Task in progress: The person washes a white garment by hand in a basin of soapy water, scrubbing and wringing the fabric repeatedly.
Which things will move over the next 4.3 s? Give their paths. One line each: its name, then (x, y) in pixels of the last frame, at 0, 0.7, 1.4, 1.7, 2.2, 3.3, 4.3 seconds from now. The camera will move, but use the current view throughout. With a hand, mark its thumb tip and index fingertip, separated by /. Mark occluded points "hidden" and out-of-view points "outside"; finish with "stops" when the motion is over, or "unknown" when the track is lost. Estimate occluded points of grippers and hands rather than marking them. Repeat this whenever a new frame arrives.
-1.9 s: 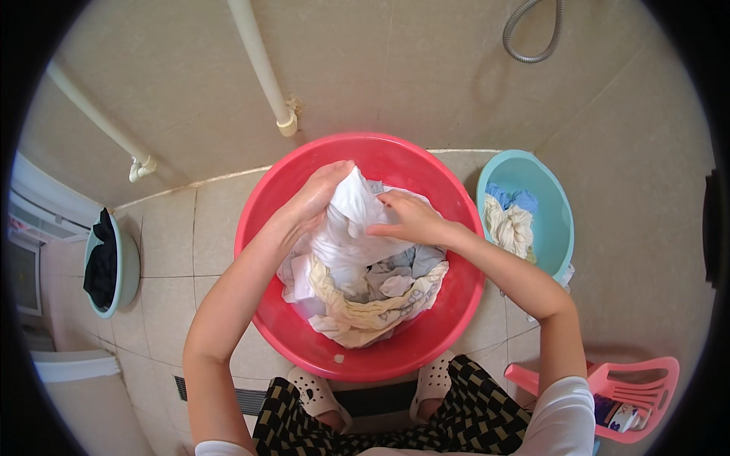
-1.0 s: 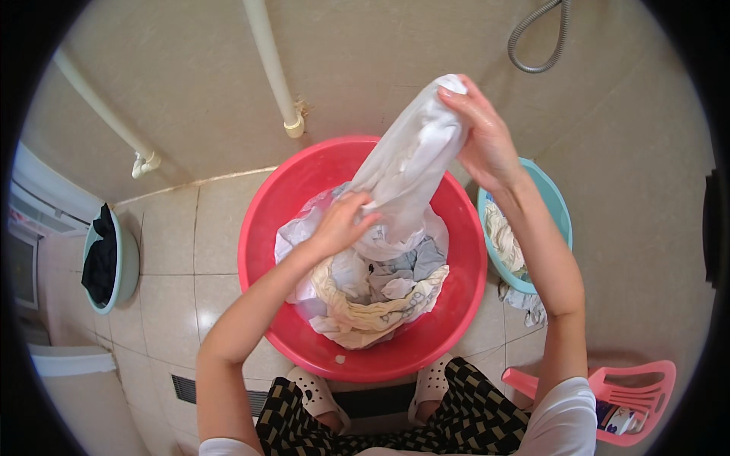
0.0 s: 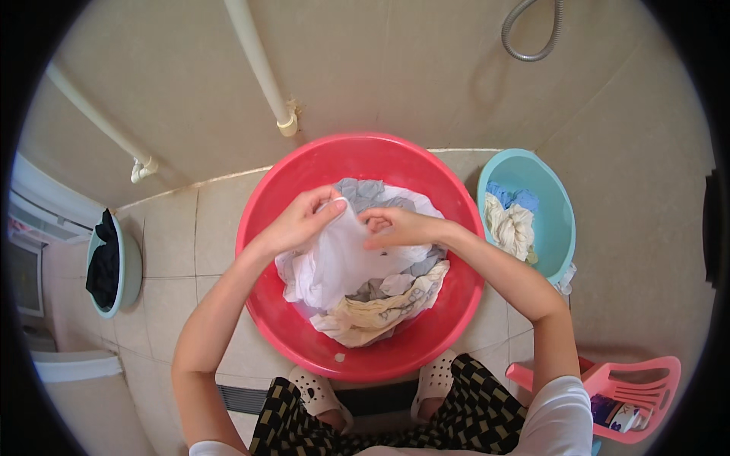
white garment: (344, 251) (351, 225) (347, 232) (343, 229) (344, 239) (354, 242) (377, 243)
left hand: (343, 204)/(338, 216) (335, 218)/(339, 214) (328, 227)/(335, 222) (316, 195)/(315, 179) (325, 202)/(326, 208) (319, 201)/(325, 222) (320, 203)/(325, 221)
right hand: (369, 239)/(362, 228) (382, 195)/(372, 203) (370, 204)/(360, 215) (340, 192)/(339, 188) (340, 195)/(345, 196) (300, 255)/(315, 261) (322, 228)/(329, 237)

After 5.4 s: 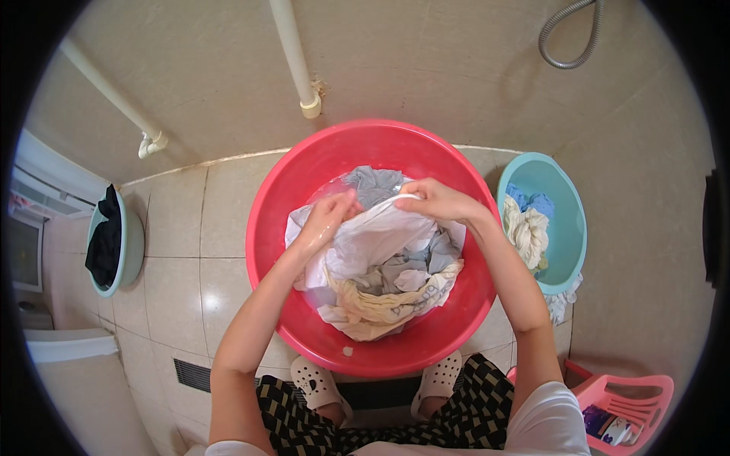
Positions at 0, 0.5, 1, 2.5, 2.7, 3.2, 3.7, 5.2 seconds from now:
white garment: (374, 234) (383, 216) (362, 226) (368, 231) (364, 232) (363, 228) (361, 223) (377, 205)
white soap bar: hidden hidden (306, 271) (347, 195) (341, 196) (316, 214) (406, 225) (428, 263)
left hand: (353, 192)/(359, 214) (379, 176)/(390, 181) (315, 183)/(347, 188) (345, 214)/(370, 202) (341, 215)/(364, 202) unknown
right hand: (399, 206)/(402, 215) (368, 145)/(369, 135) (313, 288)/(302, 278) (329, 203)/(357, 180) (324, 207)/(355, 193) (302, 228)/(329, 191) (396, 233)/(407, 221) (423, 168)/(406, 159)

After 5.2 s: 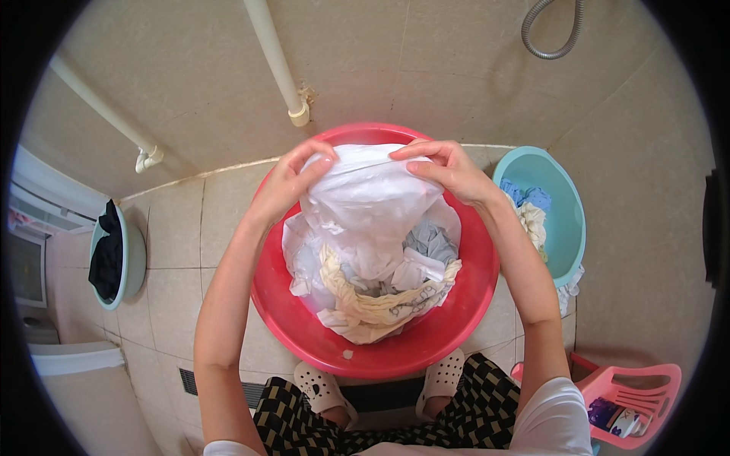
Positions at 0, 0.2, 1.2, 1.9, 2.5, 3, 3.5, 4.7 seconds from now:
white garment: (367, 207) (367, 207) (371, 218) (375, 225) (369, 245) (380, 226) (371, 252) (367, 238)
left hand: (332, 164)/(334, 160) (351, 197)/(342, 178) (323, 185)/(331, 194) (314, 196)/(325, 208) (342, 194)/(360, 196) (325, 187)/(343, 195) (342, 196)/(359, 195) (335, 172)/(352, 172)
right hand: (411, 169)/(394, 160) (410, 171)/(395, 158) (316, 235)/(328, 231) (323, 222)/(333, 240) (356, 175)/(363, 192) (331, 202)/(338, 222) (347, 176)/(355, 196) (346, 150)/(353, 167)

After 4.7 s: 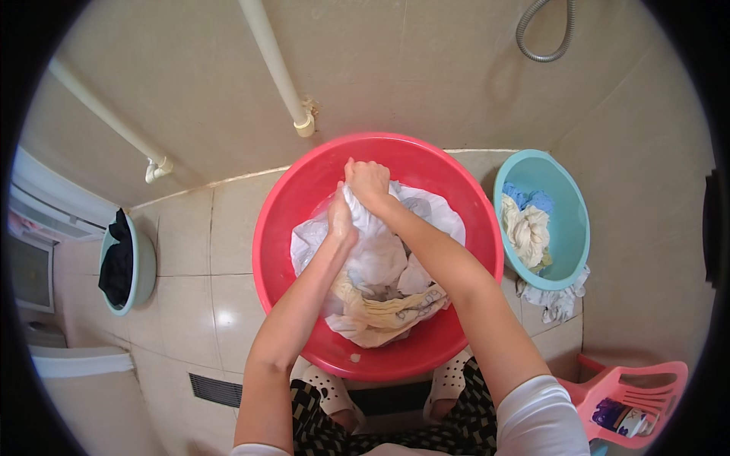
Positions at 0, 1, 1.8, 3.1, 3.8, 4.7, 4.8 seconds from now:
white garment: (371, 245) (377, 258) (379, 264) (382, 262) (383, 228) (380, 229) (374, 256)
left hand: (338, 182)/(355, 181) (352, 202)/(368, 204) (346, 206)/(361, 209) (351, 210)/(367, 213) (345, 213)/(354, 227) (332, 201)/(341, 220) (328, 199)/(340, 212)
right hand: (348, 160)/(356, 177) (365, 180)/(367, 197) (347, 207)/(354, 217) (367, 188)/(370, 206) (348, 227)/(353, 240) (340, 234)/(348, 250) (352, 212)/(357, 237)

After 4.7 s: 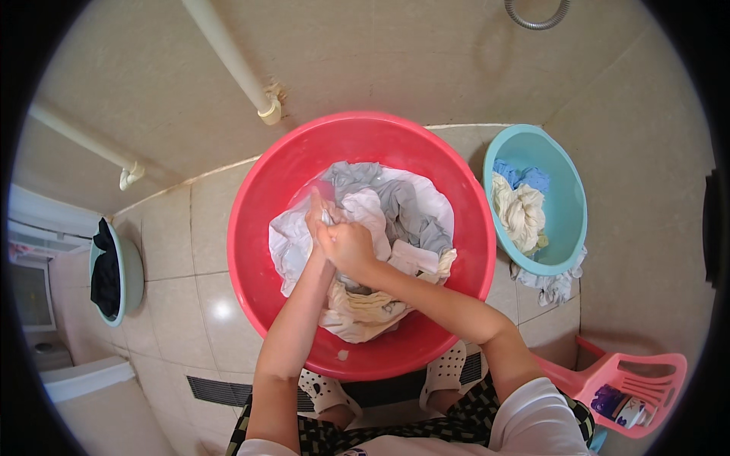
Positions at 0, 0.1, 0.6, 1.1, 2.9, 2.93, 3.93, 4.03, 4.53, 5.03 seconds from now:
white garment: (364, 217) (358, 246) (356, 223) (357, 229) (367, 252) (366, 252) (365, 250) (366, 252) (363, 214) (372, 251)
left hand: (310, 189)/(322, 209) (307, 187)/(320, 200) (331, 185)/(329, 189) (340, 225)/(336, 197) (335, 201)/(352, 210) (334, 200)/(351, 211) (332, 194)/(348, 204) (330, 193)/(347, 206) (322, 193)/(333, 207) (347, 198)/(358, 217)
right hand: (319, 226)/(330, 242) (331, 202)/(338, 228) (375, 185)/(382, 194) (377, 192)/(371, 180) (351, 173)/(355, 195) (348, 177)/(353, 199) (351, 170)/(353, 193) (346, 179)/(350, 202) (326, 218)/(338, 233) (361, 178)/(362, 198)

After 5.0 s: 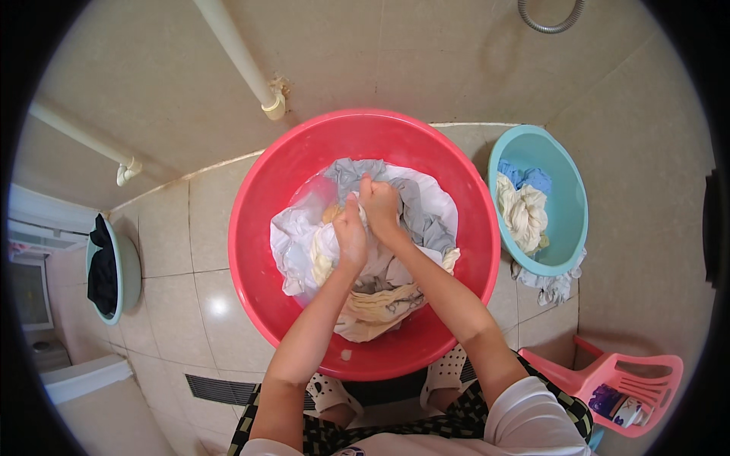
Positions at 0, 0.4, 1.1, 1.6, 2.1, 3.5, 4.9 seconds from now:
white garment: (374, 251) (366, 214) (373, 247) (367, 210) (363, 246) (359, 227) (362, 246)
left hand: (350, 196)/(361, 216) (327, 193)/(336, 206) (338, 186)/(355, 200) (318, 180)/(331, 199) (331, 187)/(352, 196) (321, 188)/(329, 199) (324, 191)/(335, 201)
right hand: (364, 176)/(364, 197) (326, 218)/(335, 234) (354, 165)/(356, 186) (323, 210)/(336, 225) (346, 165)/(351, 187) (353, 182)/(358, 195) (324, 190)/(333, 209)

